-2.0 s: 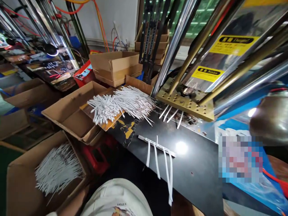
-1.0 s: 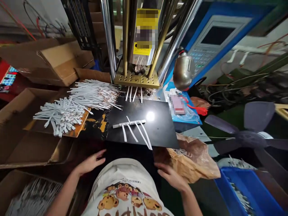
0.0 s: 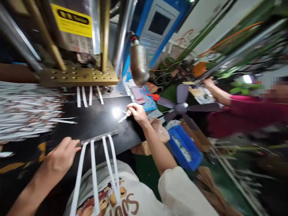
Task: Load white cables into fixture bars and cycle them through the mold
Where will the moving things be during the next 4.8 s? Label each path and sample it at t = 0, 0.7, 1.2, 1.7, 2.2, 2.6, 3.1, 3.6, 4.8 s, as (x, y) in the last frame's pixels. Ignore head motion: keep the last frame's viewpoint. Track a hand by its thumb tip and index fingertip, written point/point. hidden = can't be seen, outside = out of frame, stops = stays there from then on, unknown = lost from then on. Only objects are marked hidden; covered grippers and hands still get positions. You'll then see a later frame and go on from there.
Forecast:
metal fixture bar: hidden hidden (39, 172) (39, 172) (39, 172) (39, 172) (39, 172) (39, 172) (99, 141)
bunch of four white cables: hidden (113, 159) outside outside hidden hidden hidden hidden hidden
flat white cable: hidden hidden hidden hidden hidden hidden hidden (71, 128) (110, 159)
right hand: (130, 109)/(127, 109) (108, 139)/(100, 140) (34, 148)/(37, 149) outside/(5, 142) outside (45, 135)/(48, 135) (94, 117)/(90, 116) (102, 121)/(104, 123) (100, 128)/(95, 132)

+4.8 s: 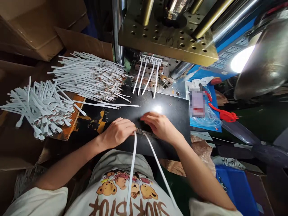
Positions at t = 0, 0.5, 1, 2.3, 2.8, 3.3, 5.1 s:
metal fixture bar: (141, 132) (132, 129) (141, 131) (138, 131) (138, 131) (138, 131) hidden
metal fixture bar: (151, 60) (151, 60) (151, 60) hidden hidden (171, 108) (143, 127)
white plastic runner: (151, 58) (151, 58) (151, 58) hidden hidden (174, 105) (144, 125)
bunch of four white cables: (147, 78) (147, 78) (147, 78) (147, 78) (170, 94) (204, 119) (147, 161)
flat white cable: (160, 168) (160, 168) (160, 168) (160, 168) (160, 168) (160, 168) (151, 82)
flat white cable: (132, 171) (144, 145) (144, 145) (144, 145) (144, 145) (144, 145) (143, 82)
flat white cable: (112, 105) (137, 108) (200, 155) (172, 149) (172, 149) (172, 149) (155, 82)
flat white cable: hidden hidden (103, 137) (141, 144) (141, 144) (141, 144) (139, 80)
right hand: (145, 120)/(139, 121) (149, 113)/(148, 115) (160, 137)/(156, 137) (170, 62)/(168, 61) unknown

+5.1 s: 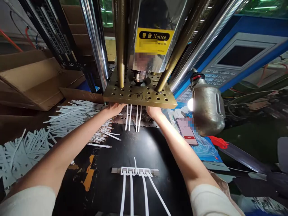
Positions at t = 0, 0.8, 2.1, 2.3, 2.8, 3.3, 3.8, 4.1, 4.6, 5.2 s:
white plastic runner: (136, 168) (136, 168) (136, 168) (136, 168) (136, 168) (136, 168) (134, 166) (165, 156) hidden hidden
bunch of four white cables: (140, 195) (140, 195) (140, 195) (140, 195) (140, 195) (140, 195) (140, 195) outside outside (104, 154)
left hand: (123, 104)/(129, 100) (116, 140)/(125, 129) (75, 194)/(93, 175) (78, 191)/(93, 174) (83, 189)/(94, 172) (103, 198)/(110, 177) (115, 168)/(118, 170) (116, 170)/(119, 167) (125, 182)/(134, 176) (107, 160)/(112, 160)
right hand: (145, 103)/(142, 101) (160, 160)/(156, 152) (171, 205)/(166, 185) (172, 205)/(166, 185) (172, 204)/(167, 183) (162, 209)/(159, 184) (138, 149)/(136, 154) (170, 146)/(168, 143) (171, 181)/(165, 171) (118, 161)/(118, 165)

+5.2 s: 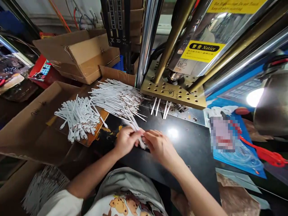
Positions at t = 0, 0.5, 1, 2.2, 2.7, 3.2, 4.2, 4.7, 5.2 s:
metal fixture bar: (159, 150) (156, 150) (156, 150) (157, 150) (154, 149) stops
bunch of four white cables: (134, 127) (63, 113) hidden hidden hidden hidden hidden hidden hidden
flat white cable: (168, 110) (168, 110) (168, 110) (168, 110) (168, 110) (168, 110) (168, 110) (168, 110) (174, 114)
flat white cable: hidden (137, 116) (183, 132) (178, 173) (178, 173) (178, 173) (175, 182) (162, 166) (162, 166)
flat white cable: hidden hidden hidden (149, 177) (154, 179) (154, 179) (150, 181) (148, 161) (148, 161)
flat white cable: hidden hidden (143, 118) (143, 118) (153, 122) (210, 181) (187, 193) (171, 170) (171, 170)
flat white cable: hidden hidden hidden hidden hidden (127, 139) (142, 181) (139, 158) (139, 158)
left hand: (140, 130)/(142, 133) (83, 108)/(72, 106) (138, 123)/(137, 126) (153, 149)/(154, 147) (126, 113)/(126, 116) (142, 119)/(146, 114) (146, 143)/(147, 146) unknown
right hand: (146, 136)/(144, 139) (148, 120)/(149, 122) (187, 146)/(183, 145) (161, 138)/(155, 139) (173, 134)/(171, 136) (170, 155)/(166, 154) (170, 153)/(164, 154) unknown

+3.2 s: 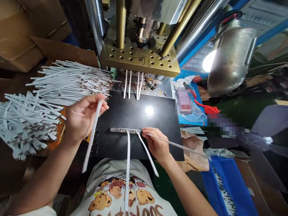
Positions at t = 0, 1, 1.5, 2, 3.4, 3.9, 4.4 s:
metal fixture bar: (129, 131) (132, 130) (131, 131) (131, 131) (122, 83) hidden hidden
flat white cable: (138, 85) (138, 85) (138, 85) (140, 93) (154, 144) stops
flat white cable: (130, 85) (130, 85) (130, 85) (131, 93) (138, 145) stops
flat white cable: (141, 86) (141, 86) (141, 86) (146, 93) (163, 143) stops
flat white cable: (126, 84) (126, 84) (126, 84) (126, 92) (131, 145) stops
flat white cable: (148, 155) (149, 156) (139, 146) (139, 146) (119, 112) (135, 87) (134, 87)
flat white cable: (128, 168) (129, 164) (126, 146) (126, 146) (104, 114) (129, 86) (127, 86)
flat white cable: (176, 145) (160, 160) (147, 146) (147, 146) (129, 120) (141, 88) (140, 89)
flat white cable: (93, 135) (122, 166) (117, 145) (117, 145) (91, 112) (123, 85) (122, 85)
left hand: (104, 107)/(106, 99) (120, 130)/(122, 133) unknown

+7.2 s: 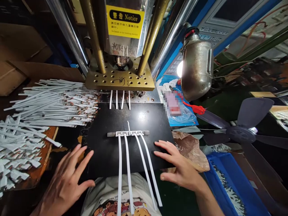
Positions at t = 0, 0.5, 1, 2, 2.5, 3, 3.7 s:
metal fixture bar: (129, 133) (126, 138) (125, 140) (96, 155) (96, 155) (96, 155) (115, 144)
white plastic runner: (130, 131) (127, 135) (189, 135) hidden hidden hidden hidden
flat white cable: (145, 171) (145, 171) (133, 176) hidden hidden hidden hidden
flat white cable: (129, 174) (129, 174) (112, 178) hidden hidden hidden hidden
flat white cable: (152, 170) (152, 170) (136, 180) hidden hidden hidden hidden
flat white cable: (120, 174) (120, 174) (103, 174) hidden hidden hidden hidden
flat white cable: hidden hidden hidden hidden (94, 120) (122, 120) (140, 117)
flat white cable: hidden hidden hidden hidden hidden (105, 137) (120, 123)
left hand: (90, 168)/(94, 150) (108, 138)/(109, 142) (106, 142)/(111, 132) (33, 140)/(44, 140) (76, 139)/(79, 136) (114, 142)/(118, 142) (115, 140)/(117, 139)
right hand: (157, 164)/(152, 148) (129, 129)/(130, 132) (197, 135)/(191, 133) (84, 120)/(85, 122) (103, 122)/(105, 126) (141, 123)/(138, 124) (127, 139)/(125, 143)

